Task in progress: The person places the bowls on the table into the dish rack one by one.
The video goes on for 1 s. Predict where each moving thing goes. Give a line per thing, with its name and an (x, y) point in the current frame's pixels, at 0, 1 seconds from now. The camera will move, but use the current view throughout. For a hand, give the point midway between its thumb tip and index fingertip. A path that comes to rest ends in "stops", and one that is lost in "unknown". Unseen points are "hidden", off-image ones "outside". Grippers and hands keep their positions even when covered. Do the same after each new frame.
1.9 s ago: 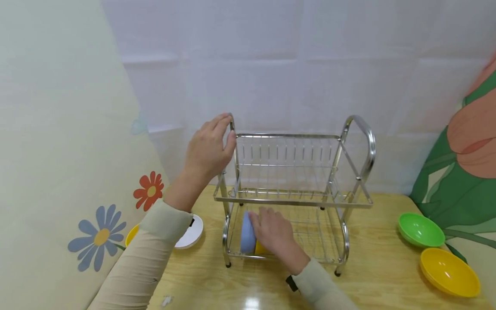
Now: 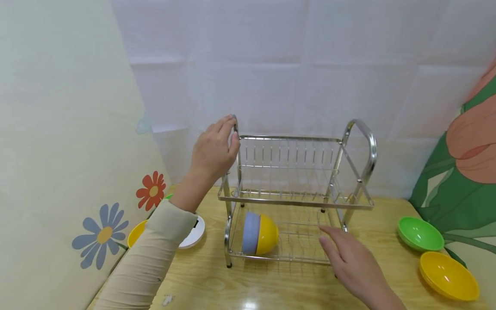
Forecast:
right hand: (311, 231) (363, 232)

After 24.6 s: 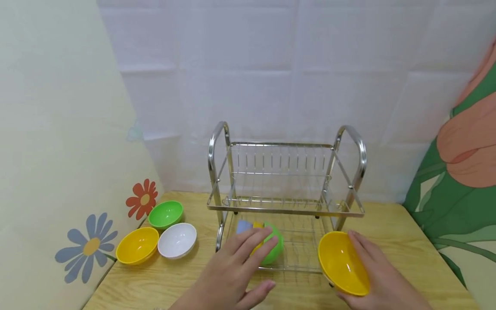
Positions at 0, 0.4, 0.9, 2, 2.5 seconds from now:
yellow plastic bowl: (345, 263) (310, 265) (292, 266) (274, 250) (281, 251)
left hand: (268, 262) (279, 270) (279, 271) (265, 252) (271, 253)
right hand: (332, 263) (303, 264) (285, 266) (287, 241) (284, 230)

